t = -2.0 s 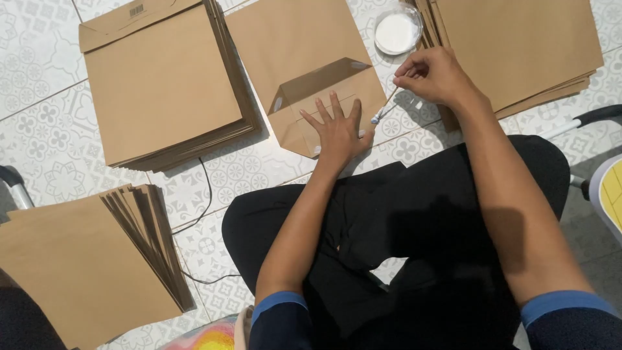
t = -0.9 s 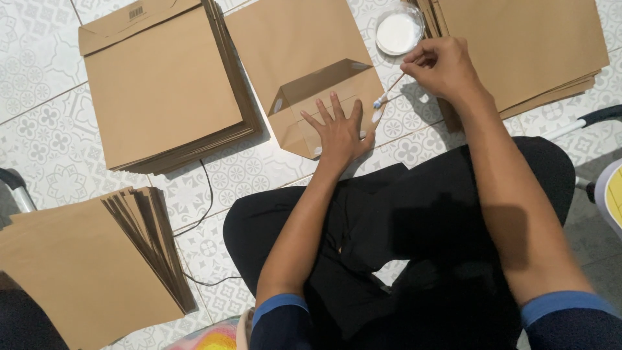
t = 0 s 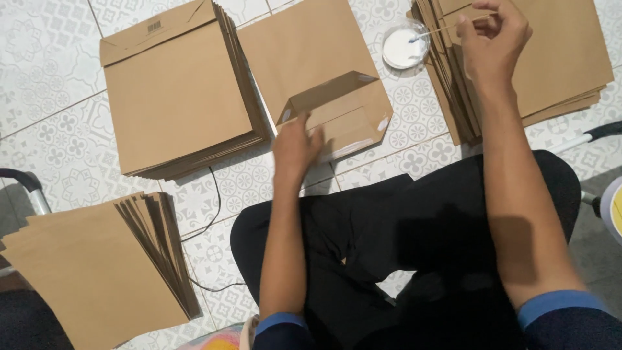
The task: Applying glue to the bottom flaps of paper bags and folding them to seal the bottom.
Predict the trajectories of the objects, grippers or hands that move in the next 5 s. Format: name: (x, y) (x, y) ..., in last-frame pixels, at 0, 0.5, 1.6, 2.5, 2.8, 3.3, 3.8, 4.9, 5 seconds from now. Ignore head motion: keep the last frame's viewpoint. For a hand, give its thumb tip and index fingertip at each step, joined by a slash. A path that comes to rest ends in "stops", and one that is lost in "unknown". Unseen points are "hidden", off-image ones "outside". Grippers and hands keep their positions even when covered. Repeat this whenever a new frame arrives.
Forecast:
thin wooden glue brush: (443, 28) (430, 39) (429, 37) (341, 116) (339, 119) (348, 122) (343, 121) (441, 23) (443, 24)
brown paper bag: (313, 76) (316, 74) (319, 73) (328, 62) (327, 65) (328, 66) (330, 64) (325, 69) (324, 71)
left hand: (318, 131)/(306, 114) (300, 154)/(298, 135) (297, 142)/(297, 125) (310, 142)/(305, 112) (307, 141)/(304, 114) (308, 141)/(305, 114) (309, 141)/(306, 114) (304, 133)/(286, 103) (302, 130)/(287, 101)
right hand: (464, 22)/(474, 8) (441, 29)/(444, 27) (456, 26)/(459, 21) (342, 113)/(341, 104) (339, 115)/(337, 107) (351, 112)/(348, 104) (343, 114)/(341, 107) (461, 10)/(462, 8) (464, 13)/(467, 11)

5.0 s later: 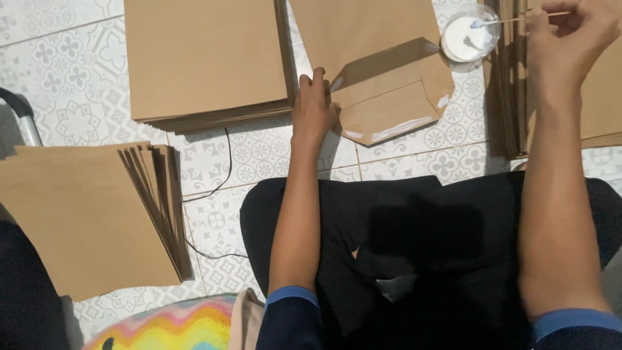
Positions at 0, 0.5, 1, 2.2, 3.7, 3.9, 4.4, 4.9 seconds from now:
thin wooden glue brush: (511, 19) (507, 50) stops
left hand: (331, 108)/(323, 72) (326, 96)/(329, 76) (331, 119)/(336, 99) (330, 116)/(327, 91) (366, 111)/(376, 107) (366, 112)/(376, 108) (372, 109)/(380, 108) (378, 105)/(376, 105)
right hand: (541, 12)/(548, 9) (510, 15)/(527, 15) (389, 102)/(384, 91) (435, 111)/(411, 91) (418, 97)/(434, 70) (416, 104)/(435, 72) (428, 81)/(435, 72) (416, 94)/(437, 75)

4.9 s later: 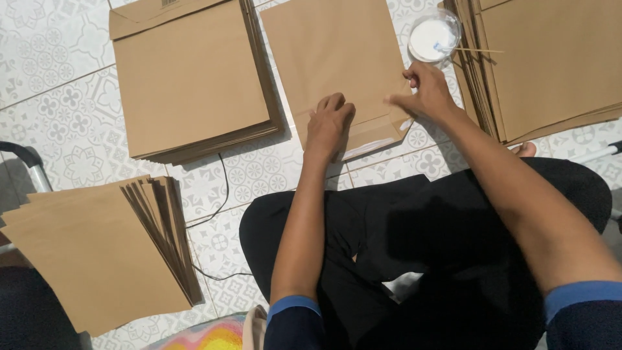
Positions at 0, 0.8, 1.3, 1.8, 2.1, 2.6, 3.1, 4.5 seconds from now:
left hand: (352, 116)/(351, 116) (356, 117)/(353, 117) (378, 162)/(357, 109) (352, 123)/(341, 77) (351, 125)/(341, 80) (354, 128)/(344, 85) (321, 134)/(308, 98) (323, 142)/(321, 122)
right hand: (389, 101)/(407, 82) (401, 81)/(410, 76) (413, 98)/(397, 83) (395, 110)/(394, 81) (399, 116)/(393, 86) (377, 107)/(389, 90) (400, 96)/(388, 89) (393, 108)/(384, 102)

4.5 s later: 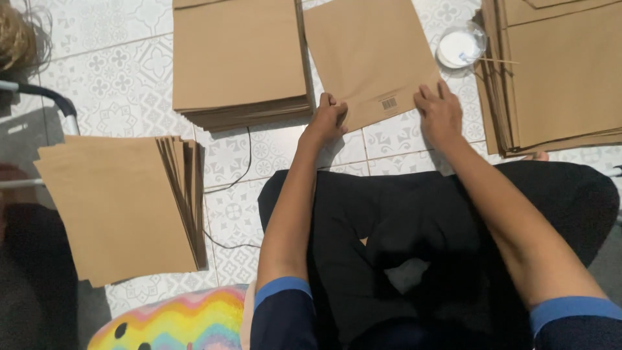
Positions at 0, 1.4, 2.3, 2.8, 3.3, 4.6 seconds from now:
brown paper bag: (373, 56) (369, 48) (374, 53) (371, 54) (369, 53) (363, 47)
left hand: (347, 129)/(348, 110) (343, 135)/(346, 106) (343, 130)/(348, 109) (347, 122)/(343, 113) (343, 120)/(340, 111) (371, 117)/(381, 103)
right hand: (419, 103)/(412, 97) (344, 130)/(358, 92) (354, 106)/(361, 97) (359, 119)/(352, 110) (374, 123)/(374, 96) (409, 106)/(403, 85)

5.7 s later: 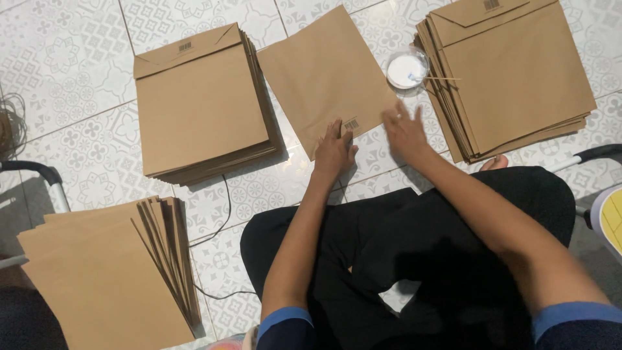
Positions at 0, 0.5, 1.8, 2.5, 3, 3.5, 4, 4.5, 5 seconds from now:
brown paper bag: (329, 83) (331, 78) (322, 207) (311, 148) (273, 116) (199, 97) (201, 101) (200, 101) (208, 92)
left hand: (355, 147)/(351, 131) (343, 150)/(334, 138) (239, 265)/(225, 235) (219, 223)/(174, 188) (142, 154)/(137, 140) (165, 148)/(139, 132) (178, 154)/(158, 145) (187, 171)/(175, 162) (224, 156)/(200, 147)
right hand: (392, 132)/(385, 114) (382, 131)/(378, 106) (379, 165)/(380, 141) (384, 199)/(376, 169) (350, 138)/(350, 120) (231, 126)/(249, 98) (238, 148)/(242, 122) (244, 150)/(237, 138) (282, 154)/(269, 126)

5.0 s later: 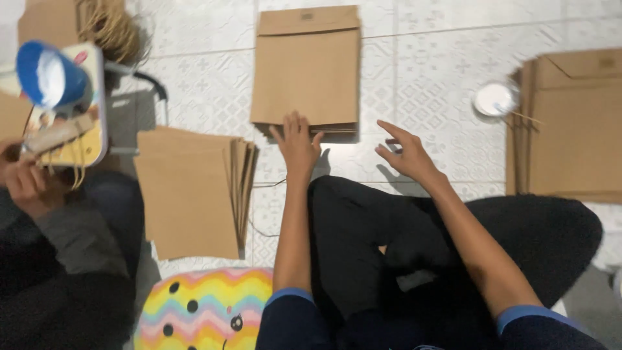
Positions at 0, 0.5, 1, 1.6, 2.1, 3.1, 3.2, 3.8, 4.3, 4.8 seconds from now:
brown paper bag: (583, 124) (583, 124) (583, 124) (620, 131) (527, 103) (437, 123) (441, 124) (439, 114) (441, 119) (430, 104)
left hand: (322, 133)/(306, 119) (483, 185)/(468, 180) (587, 186)/(572, 173) outside/(621, 173) (424, 91)/(475, 84) (409, 135)/(397, 101) (414, 138)/(402, 111) (417, 183)/(412, 156) (417, 179)/(415, 176) (416, 175)/(409, 168)
right hand: (381, 150)/(379, 122) (608, 179)/outside (589, 194)/(600, 176) outside outside (487, 120)/(496, 97) (482, 123)/(485, 106) (453, 180)/(452, 157) (436, 206)/(446, 187) (426, 188)/(430, 173)

